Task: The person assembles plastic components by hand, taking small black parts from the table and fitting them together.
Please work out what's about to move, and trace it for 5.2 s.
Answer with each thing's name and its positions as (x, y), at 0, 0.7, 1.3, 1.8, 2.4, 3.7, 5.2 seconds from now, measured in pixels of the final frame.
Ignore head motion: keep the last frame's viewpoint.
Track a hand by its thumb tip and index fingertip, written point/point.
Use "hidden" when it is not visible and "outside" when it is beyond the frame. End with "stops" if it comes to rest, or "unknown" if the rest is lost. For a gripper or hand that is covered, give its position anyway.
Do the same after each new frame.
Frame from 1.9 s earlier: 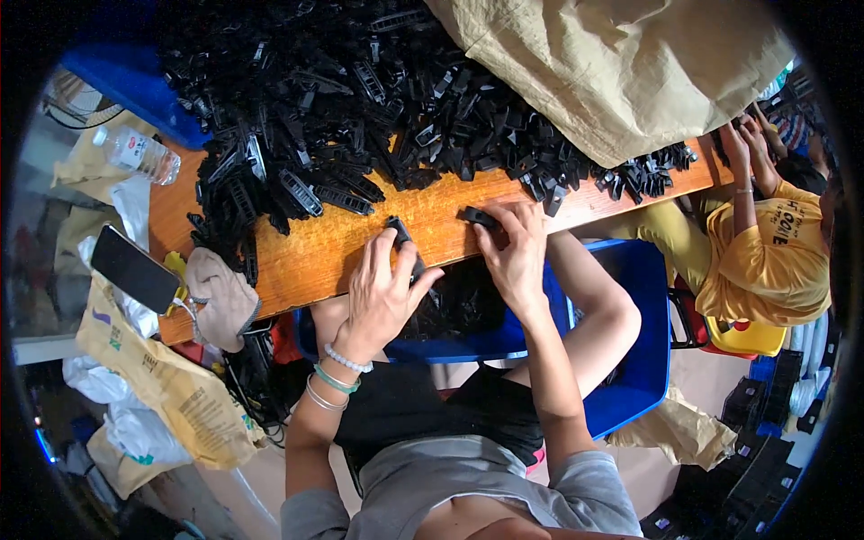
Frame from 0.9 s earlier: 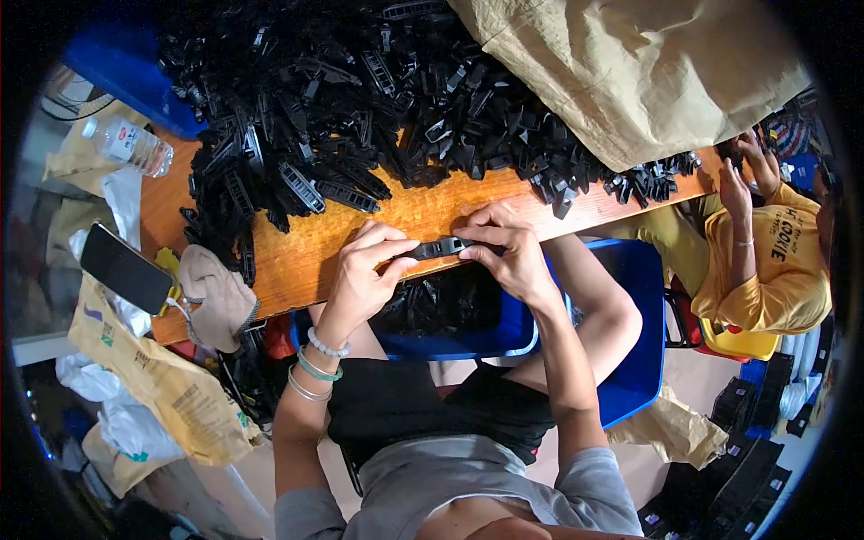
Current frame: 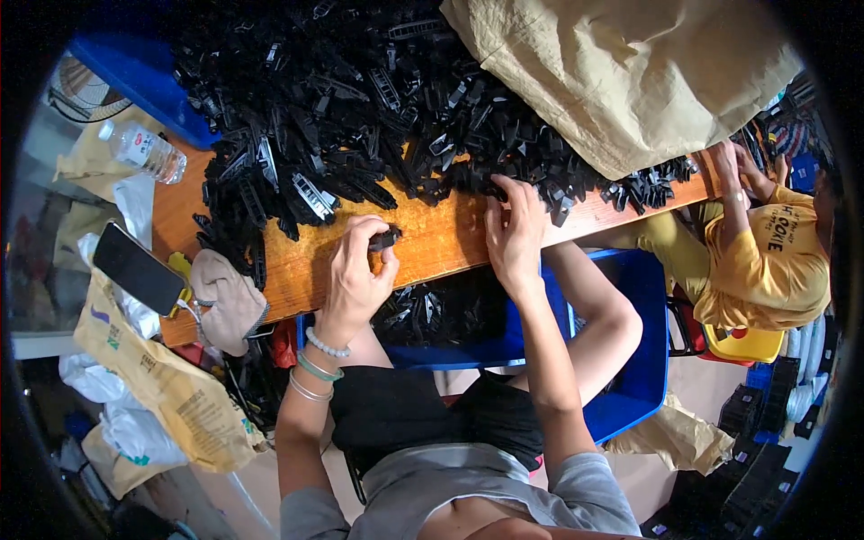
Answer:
long black plastic part: (383, 239) (430, 251) (430, 274) hidden hidden hidden hidden
small black plastic clip: (497, 192) (457, 249) (445, 270) hidden hidden hidden hidden
long black plastic part: hidden (371, 192) (371, 192) (389, 222) (415, 243) (417, 248) hidden
small black plastic clip: hidden hidden hidden (462, 200) (433, 211) (430, 247) hidden
left hand: (385, 245)/(383, 222) (413, 257)/(411, 242) (418, 274)/(419, 254) (390, 237)/(381, 210) (400, 252)/(396, 237) (414, 255)/(410, 241) (391, 251)/(386, 227)
right hand: (490, 200)/(496, 178) (463, 253)/(456, 236) (454, 268)/(449, 250) (460, 215)/(467, 202) (462, 220)/(440, 196) (442, 258)/(429, 235) (454, 240)/(454, 213)

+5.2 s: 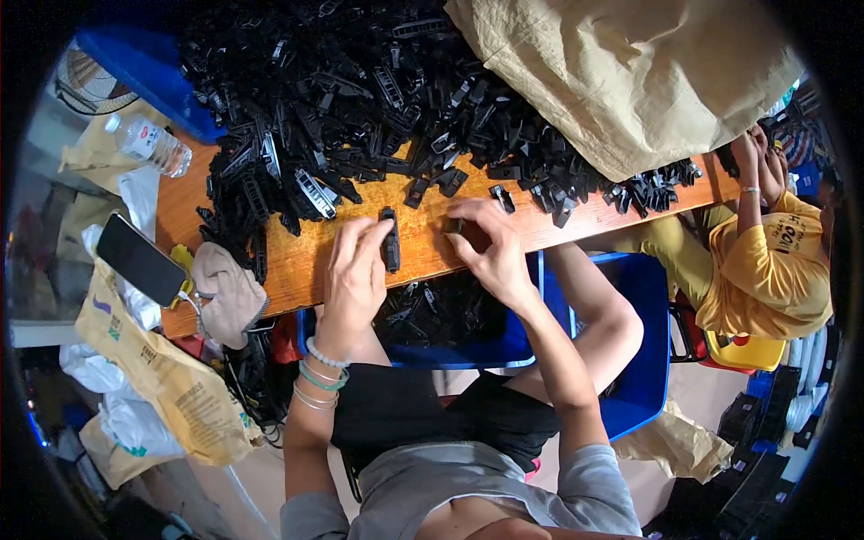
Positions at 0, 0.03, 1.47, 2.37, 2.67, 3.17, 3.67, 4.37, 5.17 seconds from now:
small black plastic clip: hidden hidden (460, 180) (469, 269) (435, 247) hidden hidden hidden hidden
long black plastic part: hidden hidden hidden hidden hidden hidden (406, 234) (418, 243) (417, 250)
small black plastic clip: hidden hidden hidden (411, 198) (411, 198) (413, 193) (467, 212) (443, 239) (427, 247)
left hand: (389, 248)/(385, 224) (390, 248)/(388, 223) (420, 162)/(415, 152) (410, 248)/(408, 222) (407, 249)/(412, 224) (392, 184)/(398, 167) (393, 259)/(400, 243) (395, 256)/(394, 239) (408, 259)/(404, 242)
right hand: (452, 238)/(453, 211) (456, 240)/(457, 214) (464, 197)/(460, 186) (442, 271)/(455, 254) (435, 262)/(445, 244) (425, 212)/(420, 189) (475, 217)/(471, 198) (450, 251)/(444, 230) (438, 259)/(431, 240)

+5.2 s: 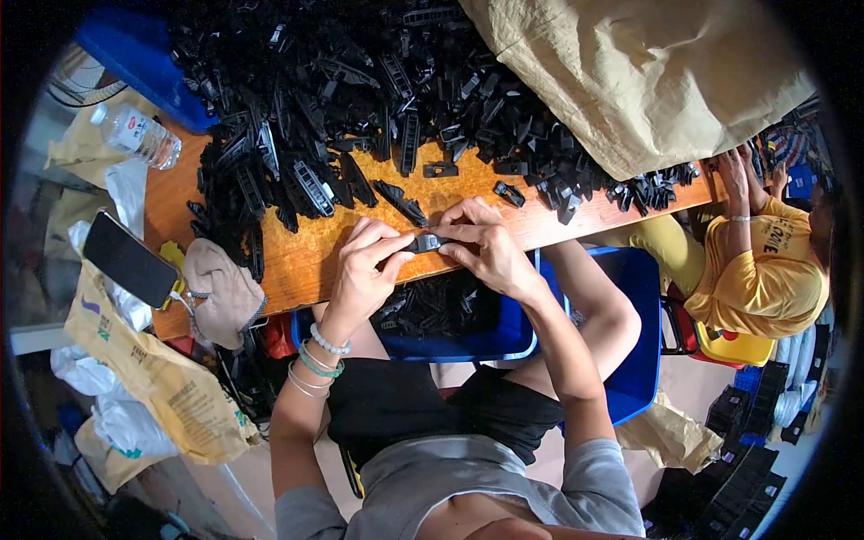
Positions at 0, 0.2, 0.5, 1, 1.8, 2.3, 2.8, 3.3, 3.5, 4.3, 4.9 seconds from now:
long black plastic part: (401, 202) (401, 202) (417, 225) (429, 238) hidden hidden hidden hidden hidden hidden hidden
small black plastic clip: (509, 194) (509, 194) (504, 189) (457, 246) hidden hidden hidden hidden hidden hidden hidden
long black plastic part: (408, 143) (408, 143) (408, 143) (408, 143) (405, 125) (425, 240) (418, 247) hidden hidden hidden hidden
small black plastic clip: (440, 170) (440, 170) (440, 170) (440, 170) (444, 167) (452, 239) (431, 244) hidden hidden hidden hidden
long black plastic part: hidden hidden hidden hidden hidden (380, 164) (380, 164) (405, 195) (402, 212) (431, 223) (421, 217)
small black plastic clip: hidden hidden hidden hidden hidden hidden hidden (454, 141) (447, 190) (465, 246) (431, 222)
left hand: (410, 253)/(407, 237) (400, 242)/(393, 214) (415, 246)/(413, 232) (411, 242)/(403, 224) (407, 164)/(417, 145) (404, 248)/(402, 232) (412, 252)/(405, 231) (395, 217)/(389, 200) (392, 229)/(385, 228) (415, 225)/(415, 204) (401, 228)/(411, 201)
right hand: (441, 254)/(434, 234) (454, 276)/(450, 259) (499, 195)/(509, 176) (449, 255)/(452, 234) (448, 175)/(449, 153) (452, 249)/(446, 228) (444, 256)/(436, 236) (452, 147)/(458, 129) (443, 198)/(447, 171) (449, 252)/(456, 236) (435, 241)/(443, 222)

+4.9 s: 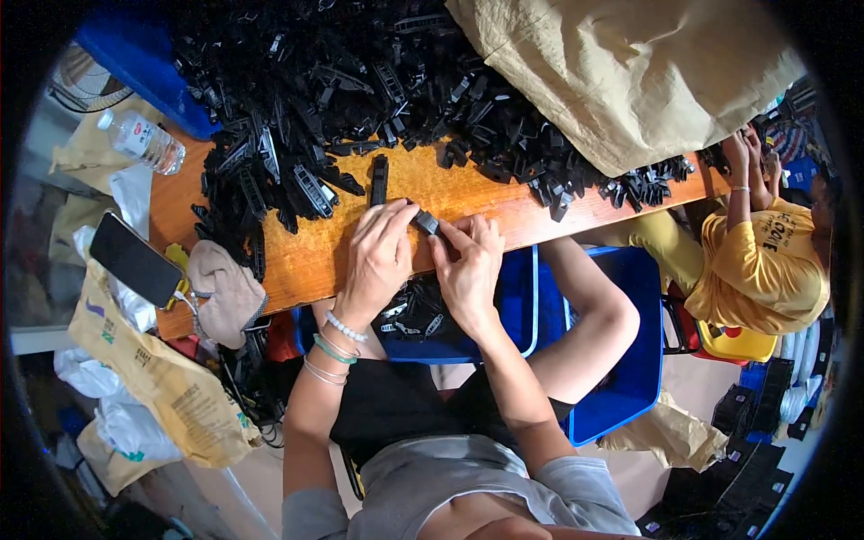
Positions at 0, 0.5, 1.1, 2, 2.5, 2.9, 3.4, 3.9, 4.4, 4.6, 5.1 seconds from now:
beige cloth: (227, 293) (227, 293) (227, 293) (227, 293) (227, 293) (227, 293) (227, 293) (221, 283) (404, 216) (415, 196) (413, 161)
long black plastic part: (379, 181) (381, 184) (420, 232) (426, 234) hidden hidden hidden hidden hidden hidden hidden
small black plastic clip: hidden hidden (461, 216) (439, 233) hidden hidden hidden hidden hidden hidden hidden
long black plastic part: hidden hidden (343, 182) (343, 182) (363, 194) (403, 233) (418, 236) hidden hidden hidden hidden
small black plastic clip: hidden hidden (460, 184) (460, 184) (460, 186) (453, 208) (440, 231) hidden hidden hidden hidden
left hand: (400, 230)/(410, 203) (357, 182)/(372, 155) (403, 237)/(401, 219) (409, 239)/(410, 224) (360, 198)/(361, 184) (393, 249)/(391, 235) (398, 247)/(398, 233) (236, 299)/(218, 293) (436, 221)/(435, 193) (453, 173)/(446, 141) (446, 171)/(439, 133)
right hand: (434, 242)/(442, 224) (509, 195)/(513, 176) (455, 227)/(466, 215) (449, 247)/(444, 228) (480, 196)/(470, 174) (457, 204)/(449, 190) (441, 239)/(434, 220) (474, 225)/(476, 214) (485, 183)/(491, 172) (487, 188)/(495, 177) (476, 198)/(480, 187)

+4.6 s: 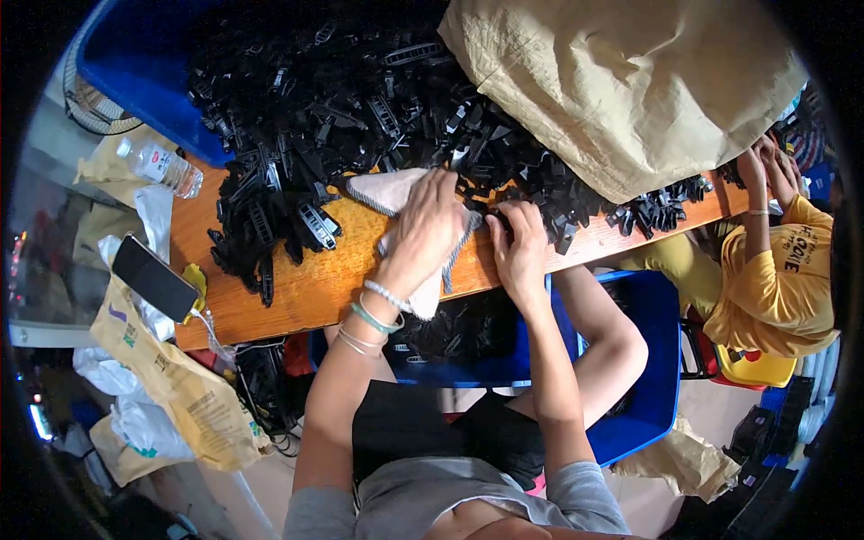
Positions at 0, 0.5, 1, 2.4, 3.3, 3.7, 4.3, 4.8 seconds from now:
beige cloth: (416, 227) (414, 191) (410, 204) (226, 304) stops
long black plastic part: hidden hidden hidden (386, 247) (419, 263) (419, 264) (409, 272) (418, 266)
small black plastic clip: hidden hidden hidden (449, 240) (444, 258) (443, 254) (423, 273) (438, 251)
left hand: (455, 202)/(449, 170) (449, 200)/(442, 162) (439, 222)/(450, 202) (385, 259)/(383, 238) (391, 279)/(391, 265) (391, 277)/(393, 263) (394, 276)/(398, 263) (396, 273)/(396, 259)
right hand: (490, 217)/(497, 206) (478, 228)/(482, 217) (471, 231)/(472, 218) (446, 249)/(452, 220) (450, 263)/(446, 250) (448, 255)/(443, 244) (422, 270)/(419, 257) (444, 260)/(444, 239)

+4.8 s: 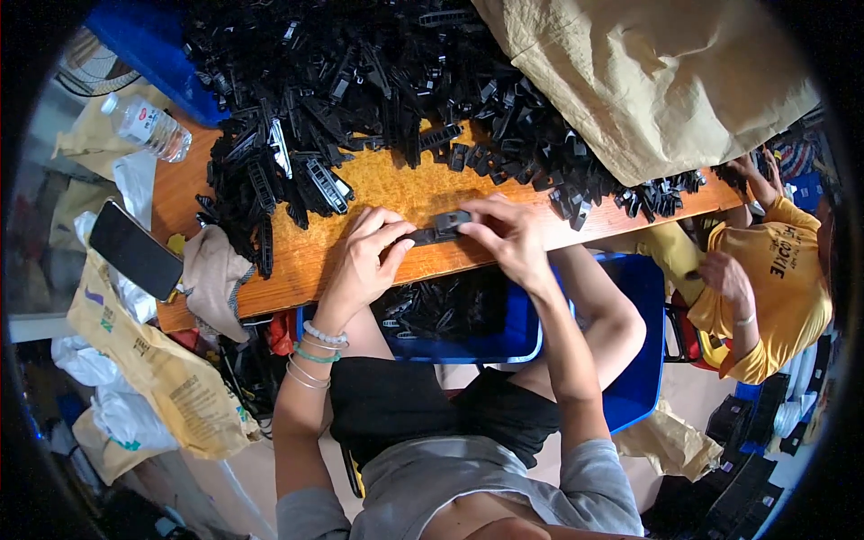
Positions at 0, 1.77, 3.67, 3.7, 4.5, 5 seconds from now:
beige cloth: (215, 278) (215, 278) (215, 278) (215, 278) (216, 232) (176, 197)
long black plastic part: (431, 235) (448, 244) hidden hidden hidden hidden
small black plastic clip: (452, 220) (476, 244) hidden hidden hidden hidden
bunch of black plastic parts: (244, 211) (244, 211) (280, 177) (288, 176) (299, 201) (300, 202)
left hand: (407, 242)/(407, 228) (417, 247)/(421, 234) (250, 120)/(228, 120) (259, 116)/(237, 115) (221, 221)/(219, 203) (215, 154)/(211, 129)
right hand: (459, 230)/(459, 208) (477, 258)/(475, 238) (300, 269)/(278, 240) (306, 281)/(284, 251) (351, 260)/(319, 250) (354, 256)/(320, 249)

